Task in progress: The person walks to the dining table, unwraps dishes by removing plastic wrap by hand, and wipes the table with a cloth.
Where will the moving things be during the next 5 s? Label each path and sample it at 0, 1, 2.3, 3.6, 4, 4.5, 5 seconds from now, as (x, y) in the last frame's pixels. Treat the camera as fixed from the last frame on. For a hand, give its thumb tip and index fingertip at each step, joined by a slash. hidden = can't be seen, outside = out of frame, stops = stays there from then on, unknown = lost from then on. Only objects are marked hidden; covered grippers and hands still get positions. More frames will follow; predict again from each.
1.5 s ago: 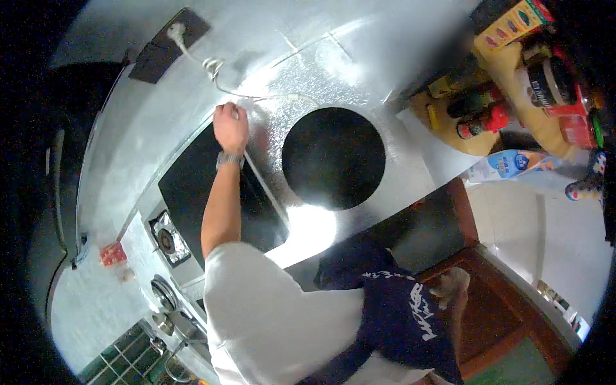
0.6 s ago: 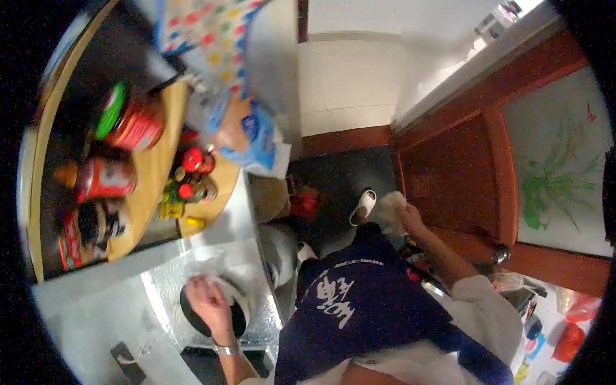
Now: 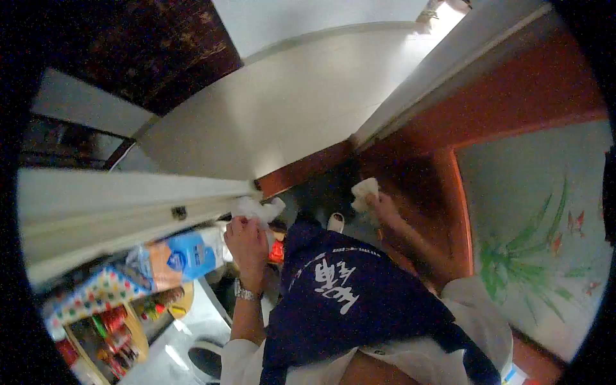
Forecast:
white dishcloth with blue trim: (364, 193) (344, 41) (452, 41) (485, 14) (479, 0) outside outside
clear plastic food cover: (258, 214) (295, 10) (433, 4) outside outside outside outside
clear plastic food cover: (258, 214) (296, 8) (433, 5) outside outside outside outside
left hand: (260, 229)/(255, 221) (289, 7)/(288, 7) (433, 0)/(433, 1) outside outside outside outside
right hand: (367, 196)/(365, 197) (345, 28)/(343, 34) (457, 34)/(455, 36) (487, 9)/(486, 10) outside outside outside

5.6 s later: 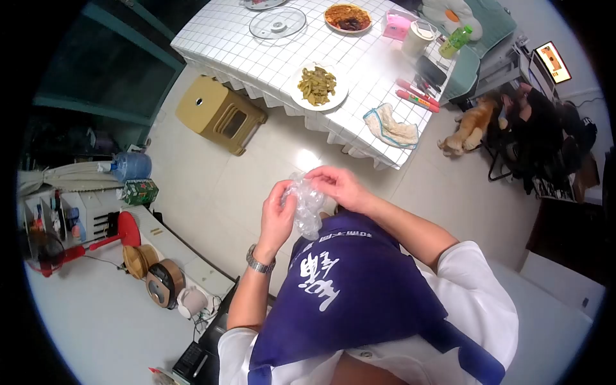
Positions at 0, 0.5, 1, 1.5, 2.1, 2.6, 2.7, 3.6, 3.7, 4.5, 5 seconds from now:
clear plastic food cover: (305, 207) (304, 145) (311, 112) (289, 82) (286, 97) (306, 89) (313, 87) (325, 79) (323, 81) (319, 86) (318, 89)
clear plastic food cover: (308, 196) (384, 79) (391, 58) stops
left hand: (291, 196)/(295, 187) (288, 131)/(292, 121) (298, 95)/(302, 91) (269, 61)/(284, 64) (250, 69)/(263, 71) (284, 61)/(292, 68) (289, 60)/(297, 66) (310, 59)/(310, 60) (308, 60)/(306, 62) (286, 73)/(292, 85) (289, 88)/(291, 91)
right hand: (316, 185)/(308, 177) (401, 76)/(397, 76) (374, 93)/(369, 90) (313, 69)/(307, 72) (319, 114)/(314, 120) (336, 100)/(335, 103) (345, 94)/(343, 97) (351, 79)/(351, 84) (351, 83)/(350, 88) (341, 95)/(333, 103) (337, 101)/(336, 103)

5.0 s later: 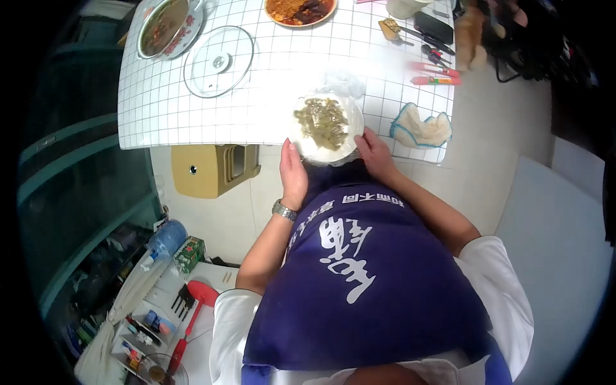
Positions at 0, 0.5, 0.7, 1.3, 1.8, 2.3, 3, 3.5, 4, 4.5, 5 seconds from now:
clear plastic food cover: (325, 128) (336, 121) (321, 127) (321, 127) (321, 127) (321, 127) (320, 126) (198, 140) (177, 119) (183, 117) (183, 117)
clear plastic food cover: (342, 85) (342, 85) (342, 85) (191, 210) (240, 245) (234, 265) (234, 233) (170, 220) (133, 210) (179, 155) (260, 157)
white plate of green beans: (325, 126) (336, 121) (321, 127) (321, 127) (321, 127) (321, 127) (320, 126) (198, 140) (177, 119) (183, 117) (183, 117)
left hand: (292, 146)/(293, 139) (293, 142)/(298, 138) (257, 182)/(258, 173) (202, 201)/(203, 196) (252, 231)/(255, 230) (250, 222)/(253, 218) (252, 189)/(258, 190) (209, 199)/(208, 187) (180, 190)/(180, 182) (180, 146)/(173, 115) (251, 141)/(261, 133)
right hand: (357, 139)/(354, 134) (286, 145)/(270, 127) (309, 179)/(293, 171) (362, 218)/(365, 212) (322, 221)/(325, 217) (366, 150)/(360, 147) (357, 131)/(356, 138) (228, 129)/(233, 137) (200, 113)/(207, 118) (199, 137)/(200, 134) (273, 138)/(270, 133)

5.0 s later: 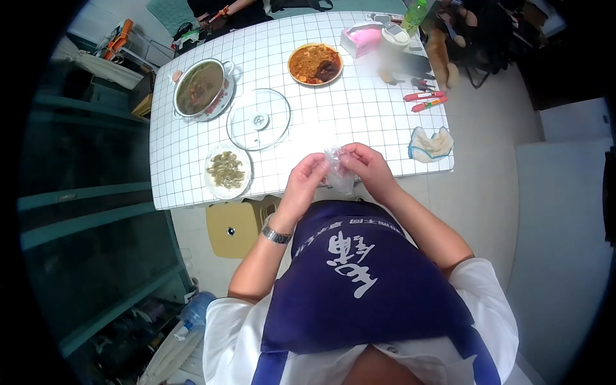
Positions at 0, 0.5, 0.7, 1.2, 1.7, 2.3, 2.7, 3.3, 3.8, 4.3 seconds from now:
clear plastic food cover: (338, 171) (365, 183) (363, 175) (332, 102) (322, 64) (326, 46) (319, 56) (316, 64) stops
left hand: (325, 163)/(330, 159) (354, 163)/(360, 164) (351, 154)/(357, 155) (274, 90)/(286, 97) (284, 48)/(301, 46) (319, 19)/(321, 22) (302, 36)/(307, 38) (286, 54)/(287, 58) (285, 52)/(287, 60) (288, 49)/(293, 61)
right hand: (344, 156)/(338, 156) (373, 163)/(363, 167) (374, 157)/(365, 160) (373, 97)/(366, 98) (356, 63)/(356, 66) (347, 56)/(348, 59) (344, 60)/(346, 63) (346, 65)/(341, 69) (338, 72)/(333, 76) (339, 73)/(340, 75)

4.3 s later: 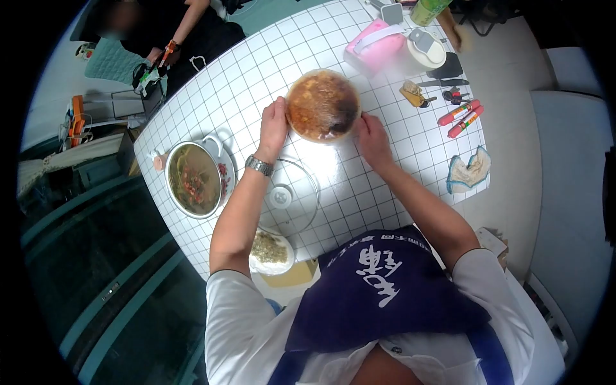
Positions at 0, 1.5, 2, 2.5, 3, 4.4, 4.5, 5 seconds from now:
clear plastic food cover: (322, 106) (392, 172) (397, 192) (410, 200) (420, 189) (427, 176) (422, 179) (413, 186)
yellow dish of red tofu: (322, 106) (392, 171) (395, 190) (408, 197) (418, 187) (426, 175) (422, 177) (412, 184)
white paper tissue: hidden hidden hidden hidden hidden (380, 157) (386, 149) (403, 133)
left hand: (279, 97)/(290, 104) (363, 177)/(362, 168) (369, 201)/(368, 183) (378, 213)/(371, 190) (374, 183)/(355, 156) (369, 173)/(383, 161) (369, 176)/(396, 162) (367, 143)/(408, 151)
right hand: (359, 119)/(359, 114) (428, 168)/(420, 165) (431, 185)/(425, 182) (443, 192)/(438, 195) (456, 188)/(451, 191) (465, 181)/(457, 179) (462, 182)/(454, 182) (454, 185)/(447, 187)

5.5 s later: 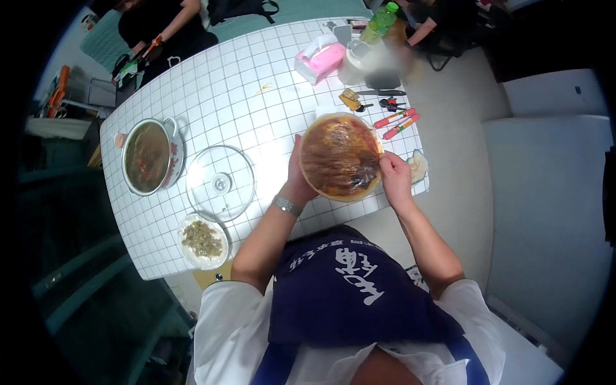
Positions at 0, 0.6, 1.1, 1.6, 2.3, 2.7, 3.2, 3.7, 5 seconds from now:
clear plastic food cover: (341, 157) (339, 146) (345, 137) (344, 142) (345, 142) (358, 135) (348, 148) (327, 163) (333, 140)
yellow dish of red tofu: (341, 157) (339, 146) (345, 137) (344, 142) (345, 142) (358, 135) (348, 148) (327, 163) (333, 140)
white paper tissue: (325, 111) (331, 96) hidden hidden hidden (305, 160) (296, 168) (280, 152) (314, 200)
left hand: (298, 134)/(337, 134) (292, 125)/(329, 118) (307, 147)/(333, 132) (329, 147)/(345, 133) (337, 151)/(361, 147) (279, 158)/(304, 150) (290, 163)/(307, 153) (305, 146)/(314, 130) (328, 200)/(326, 176)
right hand: (381, 155)/(375, 162) (383, 148)/(376, 151) (385, 145)/(375, 147) (386, 148)/(376, 148) (387, 148)/(377, 148) (398, 146)/(388, 145) (388, 154)/(379, 152) (370, 159)/(361, 158) (376, 143)/(369, 148)

